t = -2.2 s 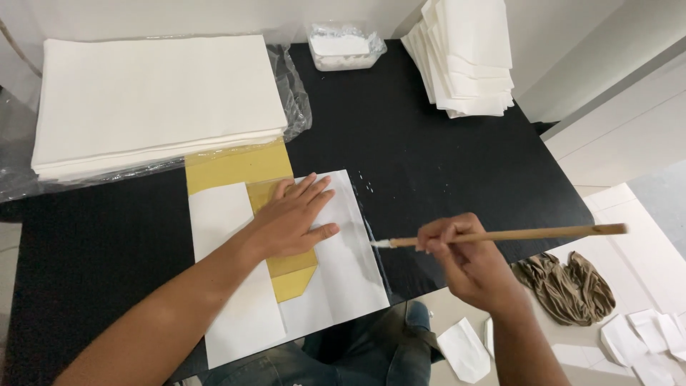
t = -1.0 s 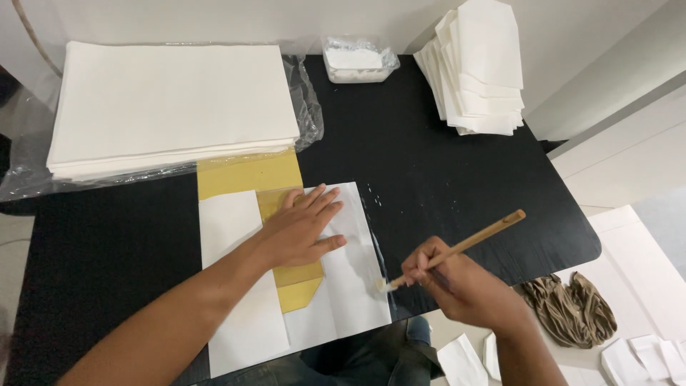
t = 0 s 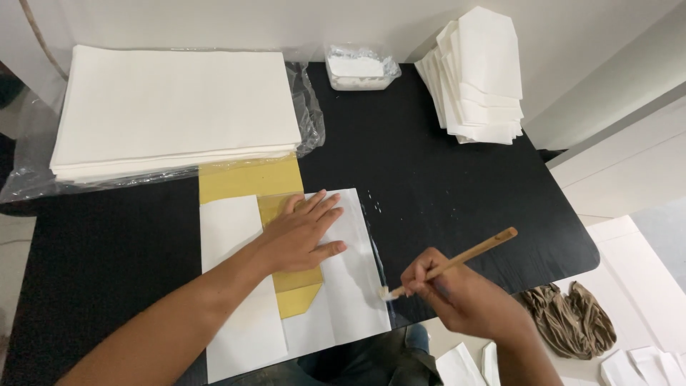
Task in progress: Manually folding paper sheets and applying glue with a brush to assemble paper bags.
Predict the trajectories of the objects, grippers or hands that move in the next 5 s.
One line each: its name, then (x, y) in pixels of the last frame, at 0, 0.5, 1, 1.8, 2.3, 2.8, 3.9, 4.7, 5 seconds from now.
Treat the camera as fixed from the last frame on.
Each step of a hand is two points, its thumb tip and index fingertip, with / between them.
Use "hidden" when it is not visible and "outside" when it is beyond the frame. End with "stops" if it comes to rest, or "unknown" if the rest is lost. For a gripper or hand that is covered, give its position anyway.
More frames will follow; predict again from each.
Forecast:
wooden glue brush: (449, 263) (481, 224) (445, 235) (421, 178) (406, 147) (412, 131) (398, 146) (432, 207) (438, 231)
left hand: (345, 244)/(343, 211) (350, 245)/(340, 215) (349, 245)/(341, 216) (351, 246)/(344, 216) (354, 261)/(345, 233) (353, 258)/(344, 233) (352, 256)/(351, 235) (355, 252)/(338, 214) (350, 253)/(349, 219)
right hand: (415, 286)/(420, 292) (425, 240)/(432, 237) (404, 252)/(411, 249) (396, 205)/(399, 200) (381, 175)/(386, 169) (381, 151)/(388, 147) (378, 169)/(387, 170) (394, 215)/(401, 216) (400, 249)/(404, 254)

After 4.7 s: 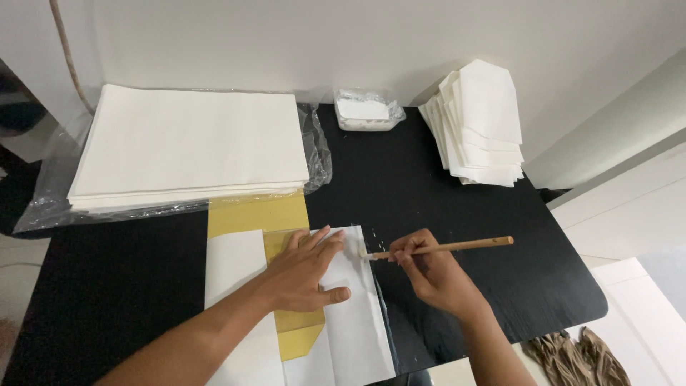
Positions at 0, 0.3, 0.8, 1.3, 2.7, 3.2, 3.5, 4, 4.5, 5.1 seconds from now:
wooden glue brush: (436, 249) (442, 274) (446, 317) (515, 153) (411, 126) stops
white paper bag sheet: (296, 314) (296, 314) (296, 314) (296, 314) (296, 314) (296, 314) (301, 323) (300, 328) (288, 353) (291, 326)
left hand: (359, 292)/(342, 252) (353, 293)/(353, 257) (355, 294)/(354, 255) (346, 261)/(330, 221) (343, 260)/(323, 227) (343, 259)/(320, 239) (340, 252)/(326, 230) (338, 246)/(327, 229) (264, 244)/(268, 221) (257, 329)/(231, 253)
right hand: (398, 256)/(405, 257) (404, 291)/(407, 296) (420, 348)/(419, 348) (486, 150)/(487, 150) (383, 307)/(384, 312) outside/(362, 379) (364, 382)/(362, 357) (360, 363)/outside (465, 383)/(384, 321) (445, 319)/(379, 287)

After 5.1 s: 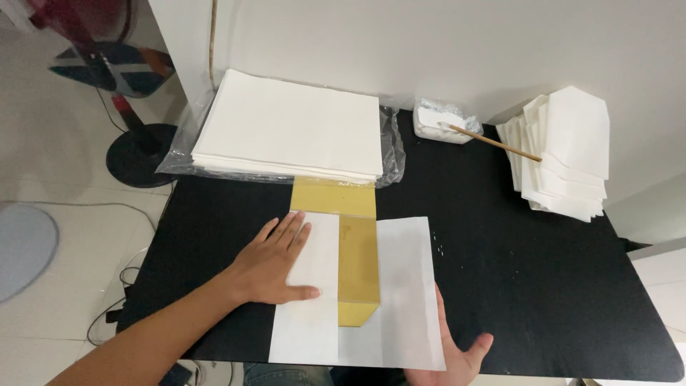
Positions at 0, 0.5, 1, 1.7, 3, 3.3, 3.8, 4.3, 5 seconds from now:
white paper bag sheet: (358, 291) (359, 290) (336, 289) (330, 288) stops
left hand: (319, 293)/(308, 224) (319, 298)/(308, 224) (321, 310)/(312, 226) (320, 295)/(314, 245) outside/(336, 340) outside/(335, 347) (331, 383)/(332, 338) outside/(332, 357) (292, 334)/(286, 291)
right hand: (497, 323)/(432, 284) (484, 308)/(432, 275) (452, 273)/(395, 242) (341, 244)/(343, 217) (334, 234)/(338, 211) (334, 239)/(333, 211) (316, 267)/(327, 224) (307, 290)/(317, 244) (286, 356)/(313, 294)

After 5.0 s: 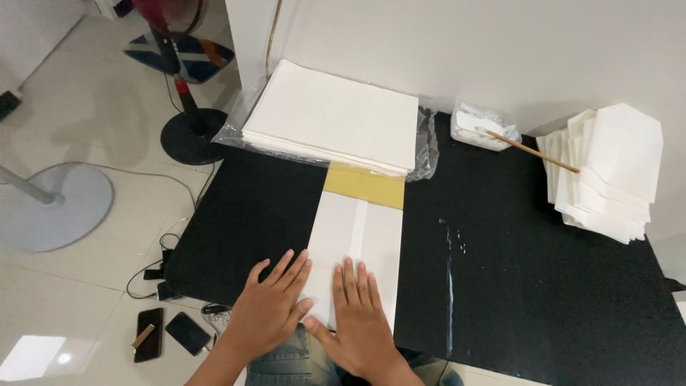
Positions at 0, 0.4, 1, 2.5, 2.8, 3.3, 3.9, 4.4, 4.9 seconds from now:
white paper bag sheet: (353, 265) (352, 264) (350, 266) (351, 267) (353, 263) (352, 262) (357, 261) (371, 267) (370, 265)
left hand: (312, 300)/(312, 262) (328, 255)/(330, 230) (364, 243)/(368, 193) (368, 210)/(367, 181) (324, 306)/(309, 237) (327, 327)/(315, 262) (339, 329)/(322, 266) (338, 308)/(340, 274) (343, 289)/(356, 265)
right hand: (305, 317)/(336, 267) (347, 308)/(352, 280) (356, 253)/(377, 260) (338, 346)/(365, 297) (344, 340)/(367, 300) (357, 339)/(360, 315) (373, 324)/(372, 293) (391, 326)/(382, 285) (388, 289)/(383, 272)

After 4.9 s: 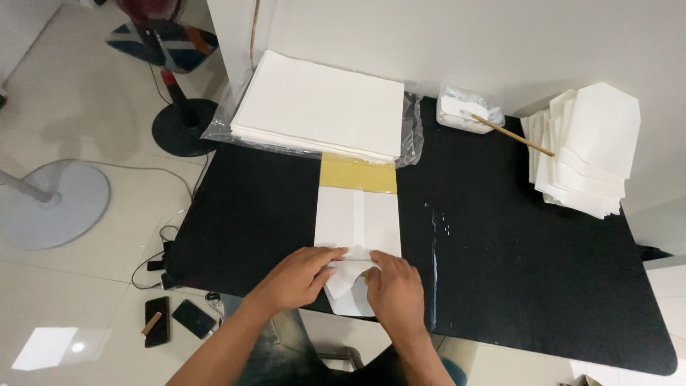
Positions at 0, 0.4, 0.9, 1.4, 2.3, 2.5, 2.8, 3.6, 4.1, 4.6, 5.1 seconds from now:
left hand: (333, 272)/(345, 250) (333, 268)/(347, 246) (344, 267)/(356, 251) (342, 256)/(347, 230) (353, 254)/(362, 234) (354, 252)/(363, 232) (349, 252)/(360, 235) (355, 279)/(357, 237) (355, 302)/(356, 229) (358, 310)/(357, 221) (345, 289)/(345, 235)
right hand: (376, 271)/(371, 255) (374, 266)/(368, 249) (367, 264)/(366, 254) (393, 256)/(391, 245) (357, 265)/(384, 237) (363, 254)/(384, 230) (369, 251)/(383, 230) (370, 268)/(366, 236) (363, 304)/(359, 227) (360, 311)/(358, 224) (376, 290)/(375, 242)

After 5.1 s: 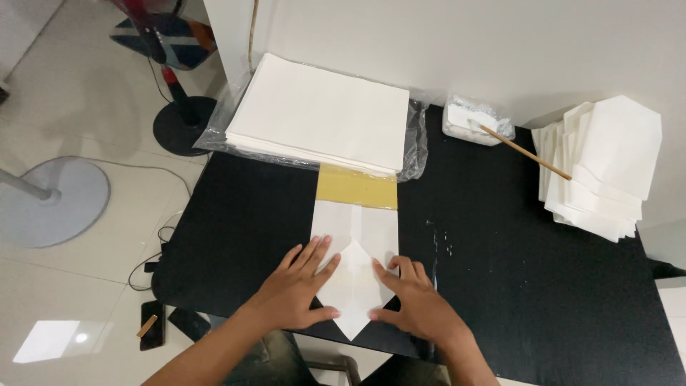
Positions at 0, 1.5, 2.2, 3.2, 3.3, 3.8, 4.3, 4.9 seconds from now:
left hand: (339, 313)/(341, 255) (340, 319)/(351, 245) (333, 311)/(335, 260) (319, 300)/(315, 281) (320, 299)/(316, 279) (315, 295)/(317, 281) (319, 299)/(314, 279) (319, 304)/(316, 274)
right hand: (372, 315)/(373, 262) (358, 320)/(363, 253) (374, 313)/(374, 264) (393, 302)/(384, 279) (394, 302)/(384, 278) (393, 300)/(385, 279) (387, 309)/(383, 281) (381, 308)/(380, 282)

